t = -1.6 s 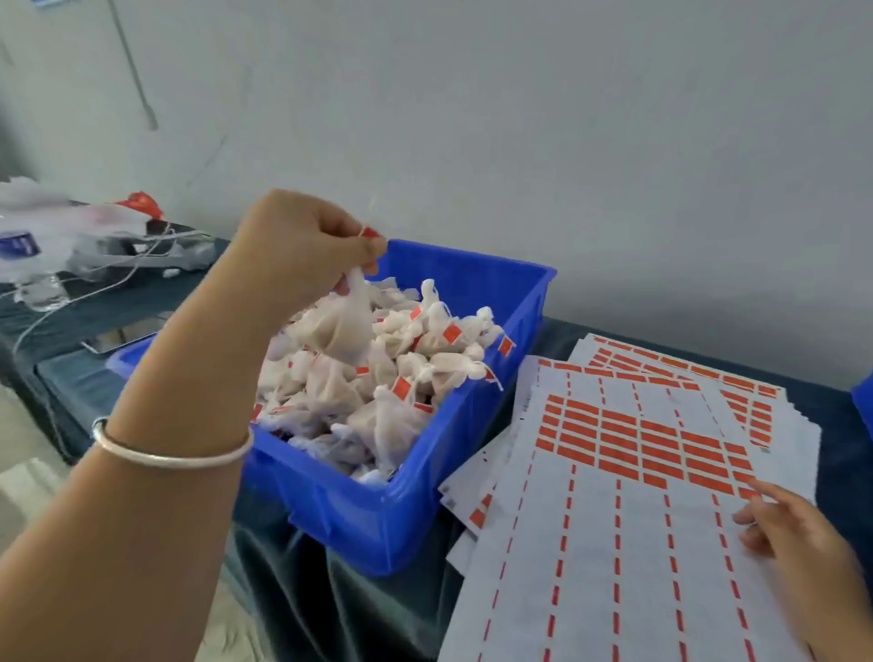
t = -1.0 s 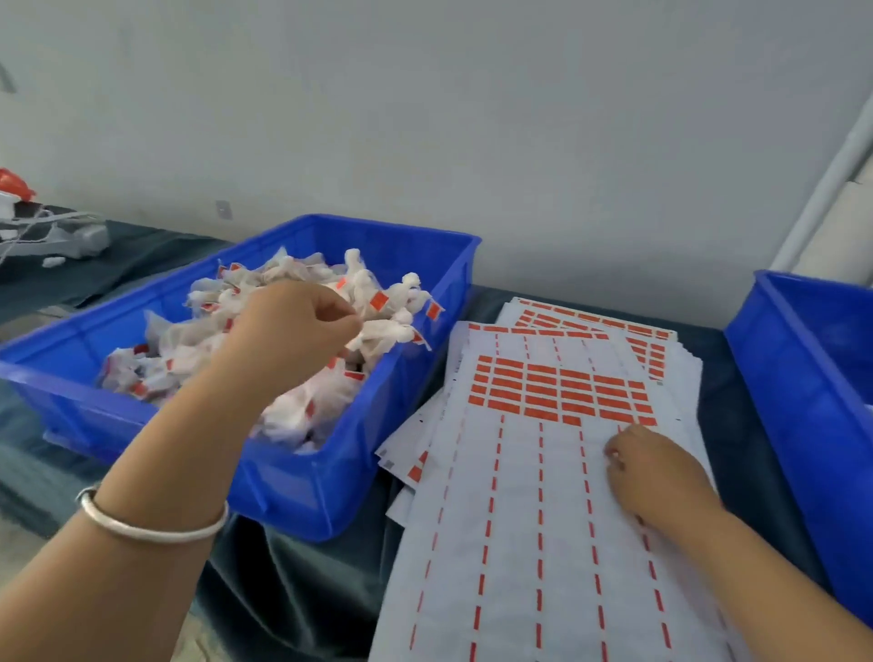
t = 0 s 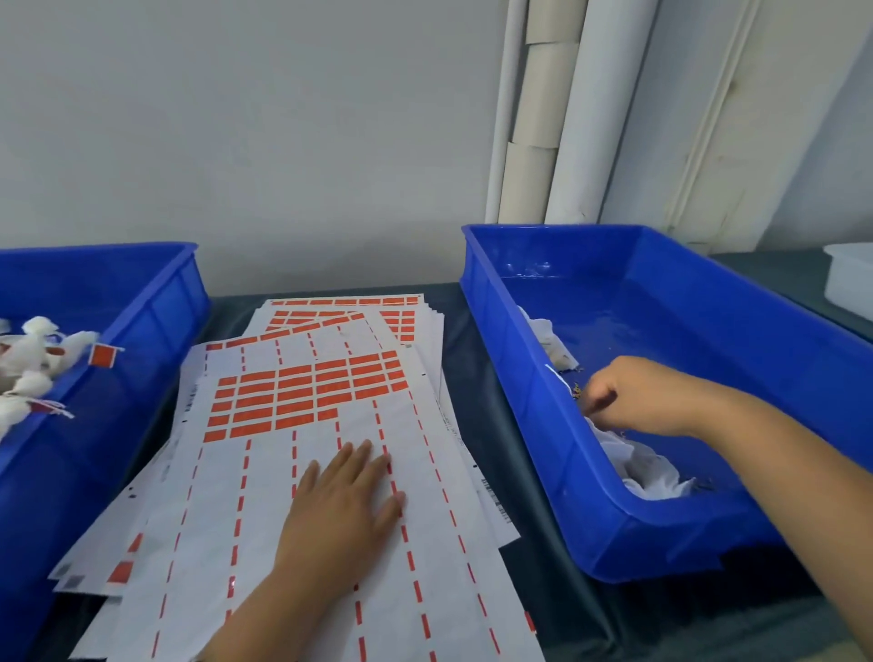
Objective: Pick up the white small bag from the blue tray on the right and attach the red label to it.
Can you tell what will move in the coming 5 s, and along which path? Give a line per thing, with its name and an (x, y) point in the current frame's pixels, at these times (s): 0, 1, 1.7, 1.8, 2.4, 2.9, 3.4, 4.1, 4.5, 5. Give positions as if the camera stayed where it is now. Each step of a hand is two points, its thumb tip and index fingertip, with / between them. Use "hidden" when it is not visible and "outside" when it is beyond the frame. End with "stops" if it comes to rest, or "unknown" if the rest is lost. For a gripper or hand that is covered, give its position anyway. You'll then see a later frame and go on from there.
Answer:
white small drawstring bag: hidden (370, 362) (365, 416) (367, 426) (366, 436) (396, 397) (378, 411) (358, 437) (357, 426) (362, 423)
left hand: (405, 481)/(386, 435) (312, 310)/(332, 310) (336, 395)/(335, 395) (332, 391)/(332, 389) (283, 380)/(280, 373) (353, 432)/(367, 420) (362, 425)/(358, 423) (348, 402)/(351, 406) (341, 397)/(345, 403) (337, 403)/(345, 412)
right hand: (590, 423)/(582, 441) (383, 321)/(375, 330) (334, 405)/(337, 389) (341, 394)/(346, 396) (333, 448)/(341, 440) (370, 379)/(361, 379) (359, 414)/(358, 415) (338, 440)/(334, 445) (341, 419)/(343, 395) (341, 408)/(341, 407)

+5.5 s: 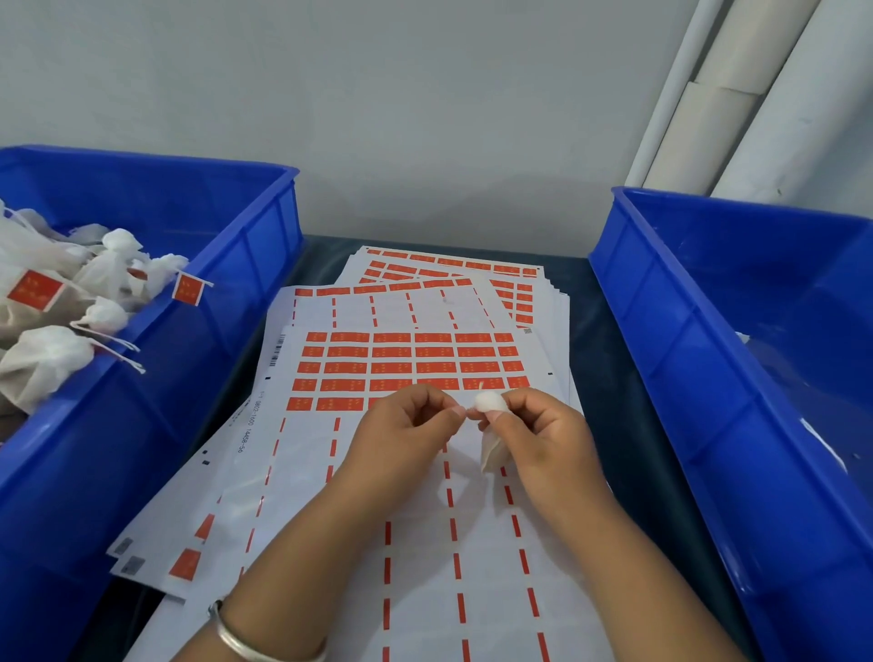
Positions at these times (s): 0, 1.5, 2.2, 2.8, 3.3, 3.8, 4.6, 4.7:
white small drawstring bag: (492, 431) (480, 422) (485, 433) (500, 496) (524, 476) stops
left hand: (462, 395)/(464, 411) (462, 390)/(478, 405) (436, 369)/(445, 377) (432, 370)/(428, 374) (460, 409)/(428, 360) (458, 408)/(426, 375) (448, 400)/(430, 382) (445, 399)/(430, 384)
right hand: (482, 401)/(474, 414) (478, 405)/(469, 388) (465, 417)/(484, 395) (454, 420)/(420, 431) (487, 403)/(461, 396) (487, 400)/(466, 388) (484, 407)/(461, 401) (484, 408)/(461, 402)

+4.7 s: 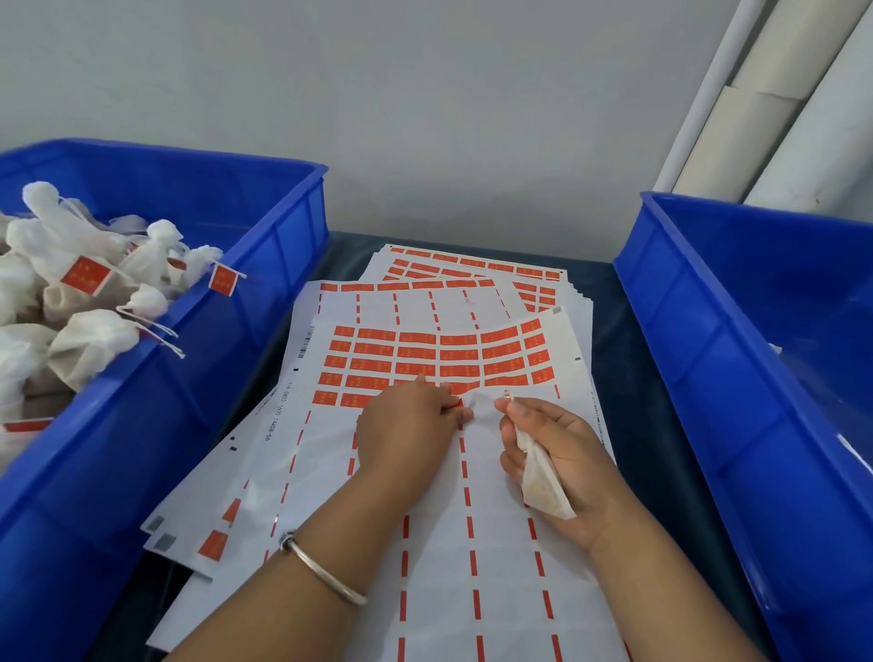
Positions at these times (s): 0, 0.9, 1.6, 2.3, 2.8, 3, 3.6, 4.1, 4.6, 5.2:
white small drawstring bag: (543, 480) (489, 457) (486, 459) (469, 476) (470, 481) (473, 486) (476, 494) (468, 483) (467, 474) (469, 474)
red label sticker: (454, 403) hidden (494, 382) (506, 399) (527, 411) (533, 414) (538, 406) (525, 406) (503, 389) (508, 392)
left hand: (465, 397)/(450, 382) (420, 357)/(421, 370) (465, 354)/(489, 362) (482, 368)/(494, 372) (514, 378)/(532, 395) (527, 389)/(536, 395) (539, 410)/(544, 391) (532, 391)/(514, 373) (509, 386)/(517, 381) (506, 383)/(514, 385)
right hand: (507, 408)/(483, 400) (507, 410)/(488, 396) (526, 400)/(506, 384) (537, 380)/(524, 370) (548, 382)/(529, 372) (552, 380)/(531, 368) (552, 379)/(529, 371) (551, 379)/(525, 369) (506, 407)/(509, 361) (512, 403)/(519, 360)

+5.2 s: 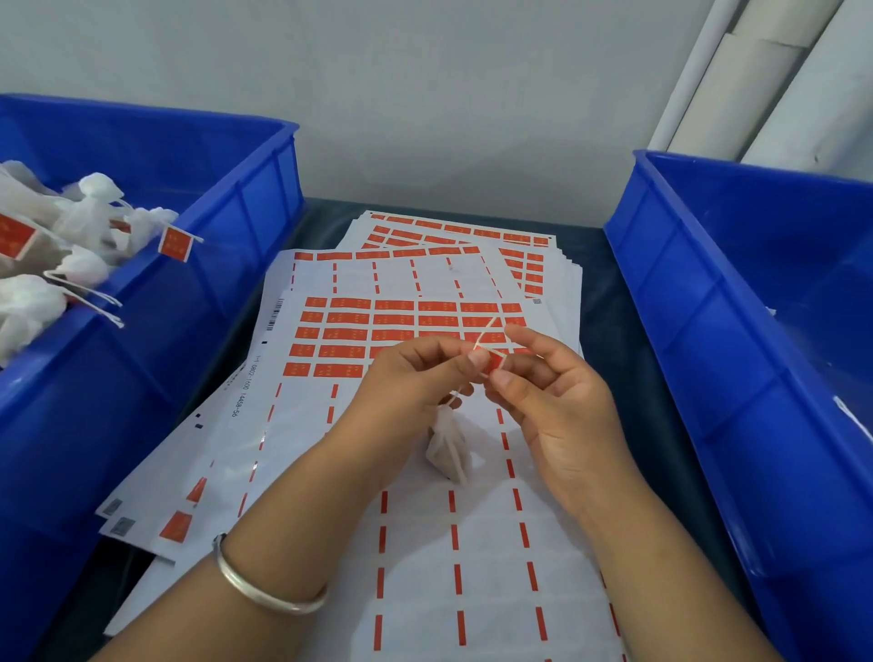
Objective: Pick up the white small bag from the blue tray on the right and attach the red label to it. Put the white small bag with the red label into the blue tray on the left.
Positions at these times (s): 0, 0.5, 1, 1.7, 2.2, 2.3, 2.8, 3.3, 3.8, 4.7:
white small drawstring bag: (447, 448) (447, 448) (440, 444) (48, 156) outside outside hidden hidden hidden hidden
red label sticker: (490, 360) (482, 371) (460, 339) outside outside outside hidden hidden hidden hidden
left hand: (487, 351)/(496, 354) (476, 349)/(480, 357) (450, 321)/(454, 325) outside outside outside outside (448, 368)/(453, 353) (503, 455)/(486, 410) (502, 452)/(484, 410)
right hand: (493, 372)/(501, 325) (479, 370)/(497, 327) (435, 398)/(431, 369) (415, 432)/(409, 405) (418, 432)/(409, 406) (417, 430)/(408, 404) (414, 426)/(416, 407) (581, 417)/(536, 388) outside/(864, 450) outside

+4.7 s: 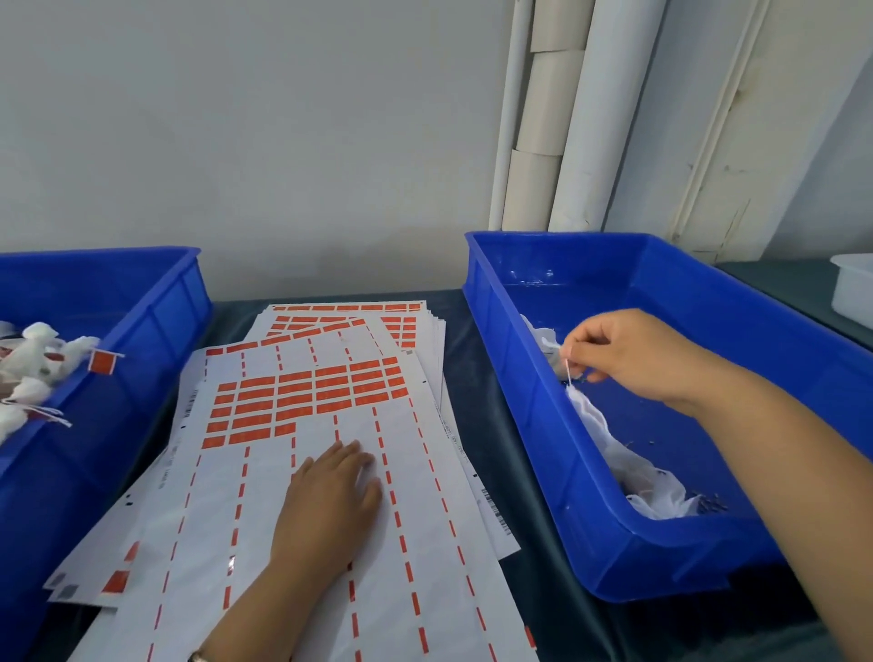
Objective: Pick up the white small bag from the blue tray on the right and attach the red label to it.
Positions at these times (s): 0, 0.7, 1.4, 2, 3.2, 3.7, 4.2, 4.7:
white small drawstring bag: (595, 426) (310, 389) (327, 441) (349, 448) (358, 445) (354, 444) (370, 440) (382, 420)
left hand: (383, 467)/(371, 441) (292, 396)/(292, 399) (331, 395)/(340, 389) (284, 382)/(283, 392) (345, 416)/(352, 406) (315, 395)/(317, 392) (264, 389)/(264, 391) (364, 436)/(366, 434)
right hand: (563, 350)/(562, 368) (332, 320)/(326, 333) (304, 386)/(300, 392) (317, 437)/(316, 440) (340, 415)/(340, 401) (335, 424)/(338, 401) (343, 402)/(335, 419) (373, 372)/(359, 379)

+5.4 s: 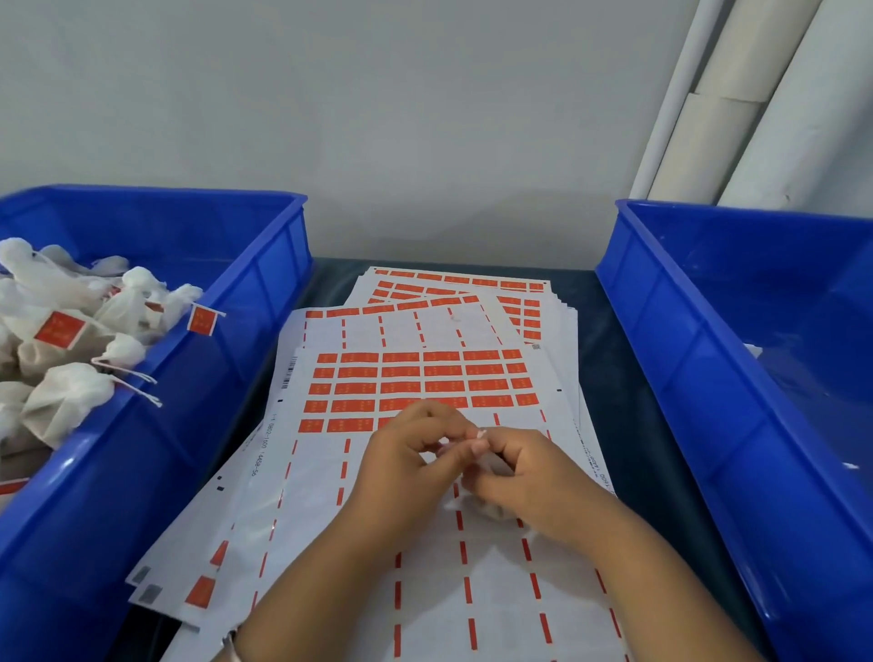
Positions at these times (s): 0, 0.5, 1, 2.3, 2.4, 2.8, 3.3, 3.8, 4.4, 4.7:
white small drawstring bag: (491, 485) (483, 478) (477, 465) (490, 469) (488, 469) (499, 482) (514, 511) (524, 523) (515, 516) (511, 519)
left hand: (486, 436)/(495, 432) (478, 426)/(485, 432) (452, 414)/(461, 422) (481, 433)/(477, 444) (467, 424)/(464, 436) (417, 397)/(415, 408) (429, 404)/(427, 402) (429, 393)/(432, 384) (418, 432)/(396, 388) (418, 438)/(398, 393)
right hand: (458, 461)/(444, 457) (448, 467)/(457, 415) (456, 432)/(460, 423) (468, 421)/(461, 417) (464, 427)/(465, 418) (473, 444)/(467, 407) (463, 416)/(442, 424) (462, 423)/(452, 432) stops

